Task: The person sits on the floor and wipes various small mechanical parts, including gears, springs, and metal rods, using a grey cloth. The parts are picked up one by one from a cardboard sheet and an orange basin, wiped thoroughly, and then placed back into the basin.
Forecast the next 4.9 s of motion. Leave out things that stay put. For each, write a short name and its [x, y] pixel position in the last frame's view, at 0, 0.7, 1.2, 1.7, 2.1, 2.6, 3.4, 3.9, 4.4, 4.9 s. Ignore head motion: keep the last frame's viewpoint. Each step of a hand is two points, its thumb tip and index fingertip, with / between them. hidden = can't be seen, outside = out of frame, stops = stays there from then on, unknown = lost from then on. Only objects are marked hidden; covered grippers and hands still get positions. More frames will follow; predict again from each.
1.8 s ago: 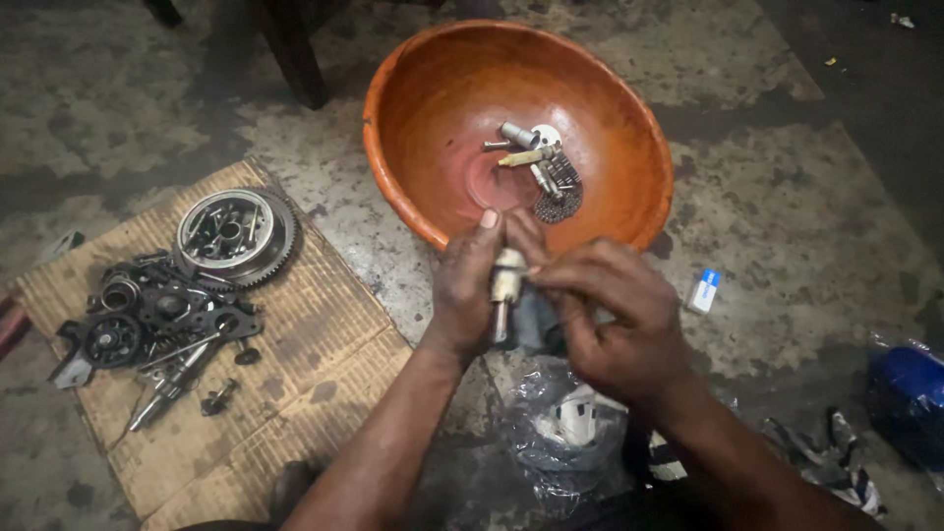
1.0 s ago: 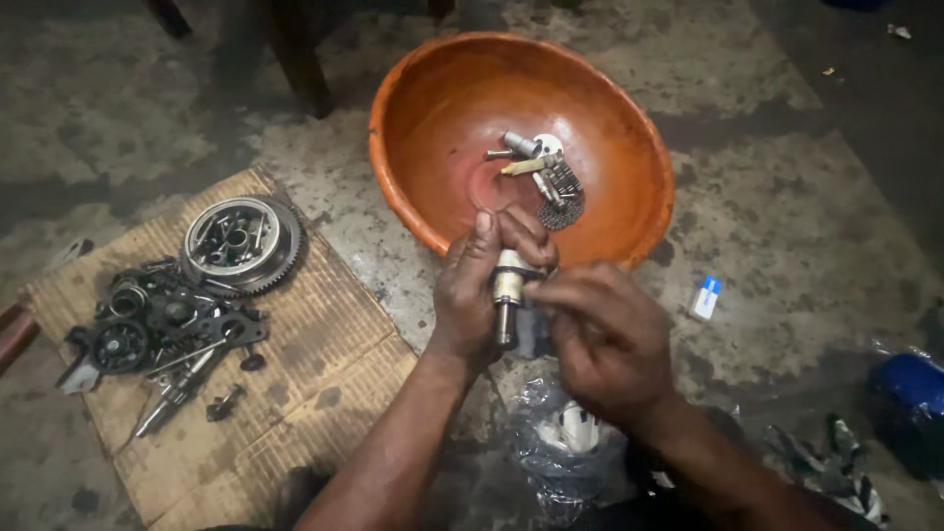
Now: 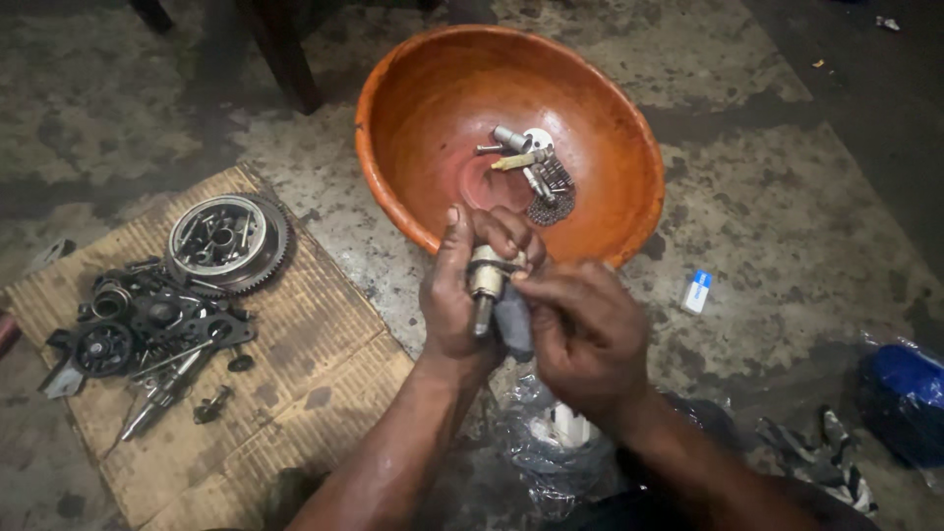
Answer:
short metal shaft with cream-colored cam: [487, 282] [489, 276] [482, 274] [483, 269] [526, 262] [501, 290] [478, 294] [496, 311] [490, 313] [491, 306]
grey cloth: [513, 322] [509, 315] [512, 305] [517, 292] [515, 306] [489, 266] [495, 322] [477, 345] stops
left hand: [450, 211]/[497, 250] [442, 211]/[497, 245] [440, 210]/[492, 245] [434, 206]/[489, 236] [486, 200]/[538, 212] [457, 197]/[519, 262] [450, 184]/[496, 262] [491, 202]/[518, 288] [484, 199]/[516, 290] [473, 193]/[511, 279]
right hand: [536, 292]/[523, 278] [533, 306]/[523, 284] [517, 320]/[514, 306] [523, 313]/[524, 301] [587, 262]/[575, 247] [563, 283]/[544, 268] [544, 307]/[531, 295] [530, 325]/[506, 315] [533, 326]/[516, 319] [540, 319]/[517, 309]

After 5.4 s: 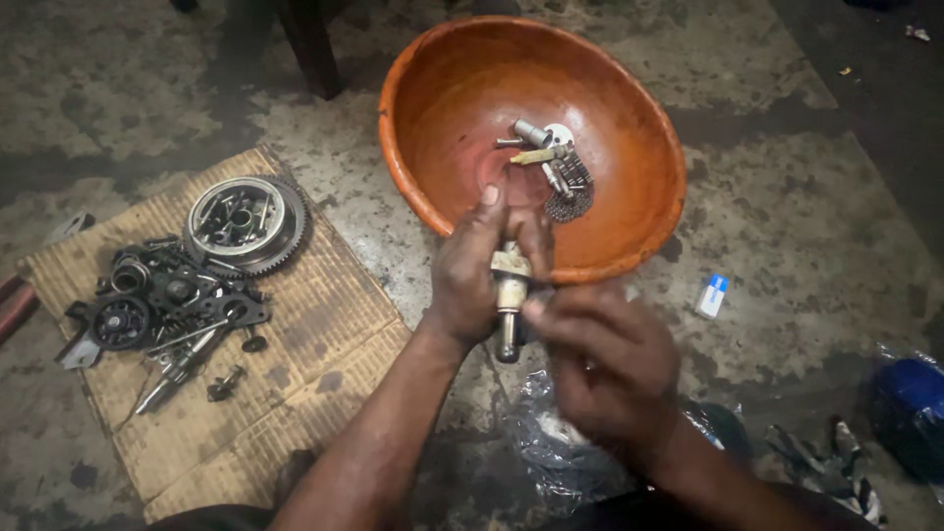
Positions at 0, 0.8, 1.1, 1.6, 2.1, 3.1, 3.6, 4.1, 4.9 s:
short metal shaft with cream-colored cam: [510, 294] [507, 295] [501, 290] [536, 266] [583, 258] [563, 257] [533, 281] [524, 289] [512, 287]
grey cloth: [525, 333] [529, 332] [523, 330] [524, 305] [551, 316] [551, 308] [524, 336] [546, 331] [537, 332]
small green-handled screwdriver: hidden hidden hidden hidden hidden [659, 270] [566, 286] [557, 291] [542, 299]
left hand: [486, 188]/[531, 266] [474, 190]/[527, 266] [463, 185]/[521, 264] [482, 179]/[548, 228] [571, 212]/[561, 229] [520, 199]/[564, 213] [507, 188]/[544, 242] [504, 195]/[544, 247] [488, 188]/[529, 239]
right hand: [551, 323]/[533, 315] [549, 299]/[546, 293] [544, 322]/[533, 310] [591, 299]/[562, 284] [573, 283]/[603, 247] [617, 290]/[625, 254] [584, 296]/[575, 285] [570, 299]/[561, 285] [563, 309]/[558, 299]

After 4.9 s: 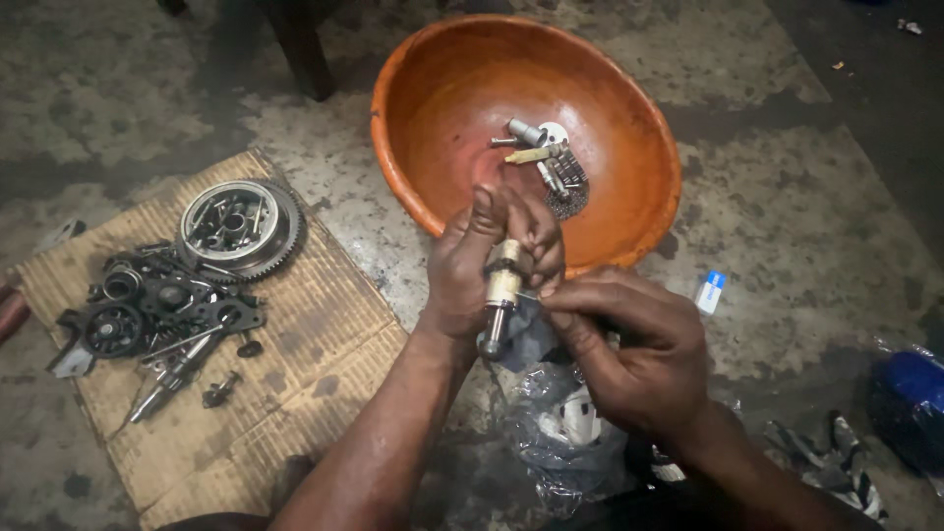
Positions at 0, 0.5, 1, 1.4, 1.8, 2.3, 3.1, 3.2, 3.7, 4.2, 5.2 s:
short metal shaft with cream-colored cam: [503, 288] [505, 292] [508, 282] [503, 277] [501, 277] [506, 276] [505, 280] [505, 282] [544, 295] [557, 285] [556, 276]
grey cloth: [529, 333] [530, 339] [531, 331] [523, 331] [519, 340] [528, 326] [525, 336] [523, 337] [496, 353] [523, 340] [552, 331]
small green-handled screwdriver: [534, 299] [530, 300] [599, 334] [590, 346] [582, 349] [595, 319] hidden hidden hidden [631, 293] [641, 290]
left hand: [478, 187]/[520, 239] [483, 193]/[524, 247] [472, 192]/[516, 233] [460, 187]/[506, 233] [459, 186]/[507, 231] [459, 187]/[510, 227] [477, 179]/[521, 233] [479, 179]/[521, 235] [560, 212]/[556, 265] [547, 195]/[556, 244] [522, 193]/[550, 234]
right hand: [555, 310]/[550, 300] [554, 311]/[544, 297] [551, 301]/[547, 281] [545, 305]/[545, 292] [533, 317]/[539, 309] [549, 297]/[547, 282] [563, 305]/[553, 284] [560, 304]/[551, 283] [578, 310]/[554, 297] [572, 292]/[567, 288] [580, 288]/[596, 288]

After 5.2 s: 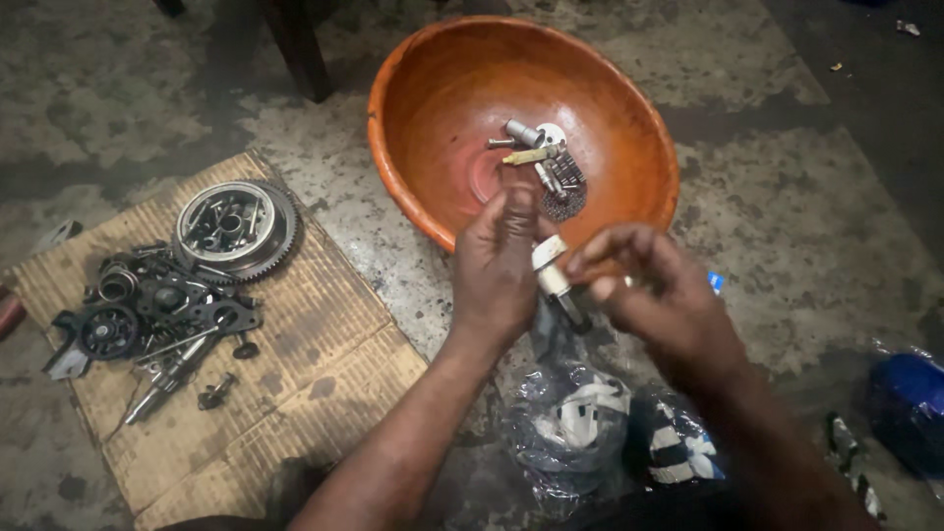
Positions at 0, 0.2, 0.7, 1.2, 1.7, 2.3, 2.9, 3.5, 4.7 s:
short metal shaft with cream-colored cam: [553, 277] [580, 263] [563, 250] [580, 250] [560, 275] [607, 218] [560, 213] stops
grey cloth: [549, 332] [554, 332] [524, 329] [557, 334] [514, 318] [499, 325] [574, 295] [577, 318] [540, 336]
small green-handled screwdriver: [639, 291] [642, 291] [587, 300] [660, 265] hidden hidden hidden hidden [486, 399]
left hand: [519, 195]/[547, 236] [573, 214]/[579, 222] [540, 206]/[559, 213] [537, 206]/[578, 208] [515, 212]/[526, 199] [521, 238]/[528, 223] [452, 192]/[462, 189] [193, 262]/[186, 258] [184, 295]/[142, 293]
right hand: [577, 290]/[593, 290] [579, 284]/[589, 264] [558, 308]/[558, 285] [569, 272]/[589, 232] [552, 302]/[541, 245] [585, 236]/[603, 201] [652, 283]/[625, 304] [584, 278]/[585, 279] [534, 303]/[530, 301]

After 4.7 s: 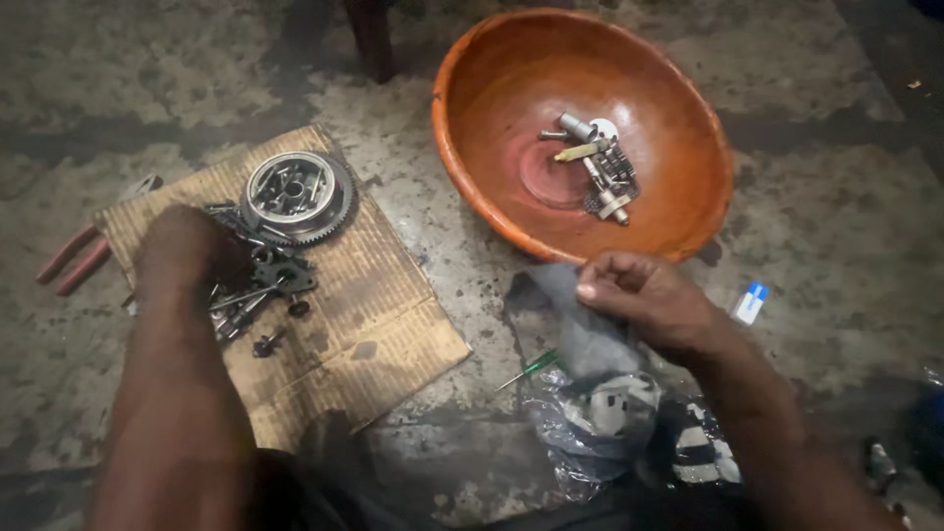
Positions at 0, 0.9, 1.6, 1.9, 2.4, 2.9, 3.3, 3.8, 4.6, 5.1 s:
grey cloth: [580, 322] [627, 317] [604, 280] [631, 288] [646, 263] [568, 319] [582, 220] [477, 226] [589, 270] [670, 323]
star-shaped metal ring plate: hidden [581, 292] [600, 242] [617, 237] [621, 224] [621, 239] [605, 214] [597, 229] [586, 204] [579, 187]
left hand: [248, 247]/[212, 241] [579, 297]/[595, 299] [598, 246]/[601, 235] [623, 263]/[618, 262] [618, 265]/[614, 269] [599, 241]/[590, 239] [600, 233]/[572, 196] [456, 136]/[484, 153] [557, 249]/[565, 188] [249, 264]/[237, 264]
right hand: [578, 289]/[574, 287] [633, 333]/[615, 284] [602, 286]/[614, 218] [663, 227]/[632, 229] [677, 220]/[654, 231] [665, 239]/[617, 235] [617, 239]/[589, 236] [619, 227]/[588, 230] [599, 283]/[581, 275] [709, 219]/[689, 270]

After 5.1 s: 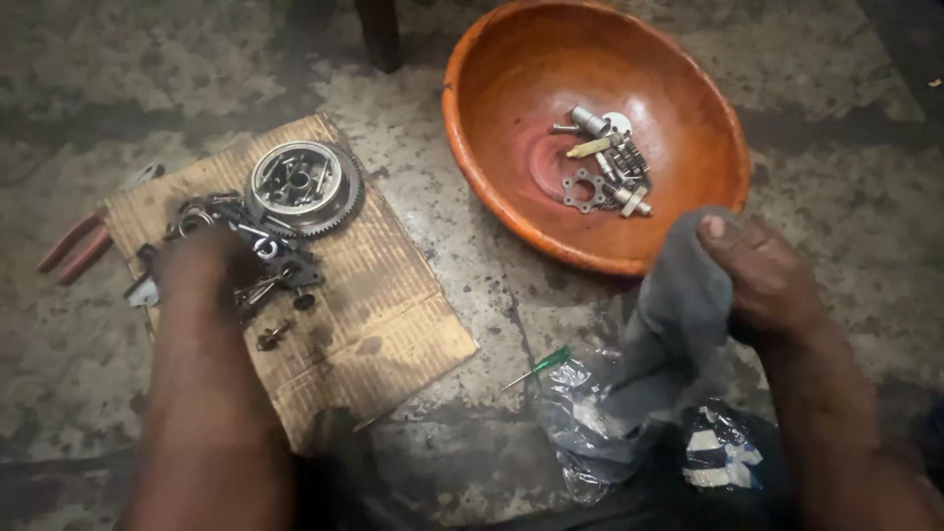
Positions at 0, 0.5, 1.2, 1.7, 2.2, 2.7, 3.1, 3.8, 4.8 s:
grey cloth: [671, 324] [662, 307] [601, 285] [664, 282] [654, 231] [617, 246] [599, 250] [677, 260] [558, 336]
long splined steel shaft: [257, 299] [286, 278] [334, 241] [650, 286] [629, 214] [609, 146] [571, 200] [536, 225] [508, 262]
left hand: [240, 261]/[227, 261] [234, 280]/[217, 275] [315, 250]/[313, 267] [630, 280]/[612, 313] [643, 284]/[643, 259] [623, 235]/[624, 216] [552, 151]/[570, 155] [365, 120]/[423, 200] [321, 87]/[390, 199]
right hand: [713, 219]/[692, 271] [715, 213]/[679, 241] [658, 248]/[614, 275] [668, 255]/[662, 243] [707, 207]/[724, 185] [652, 235]/[633, 205] [596, 273]/[616, 234] [668, 238]/[650, 235] [568, 340]/[544, 338]

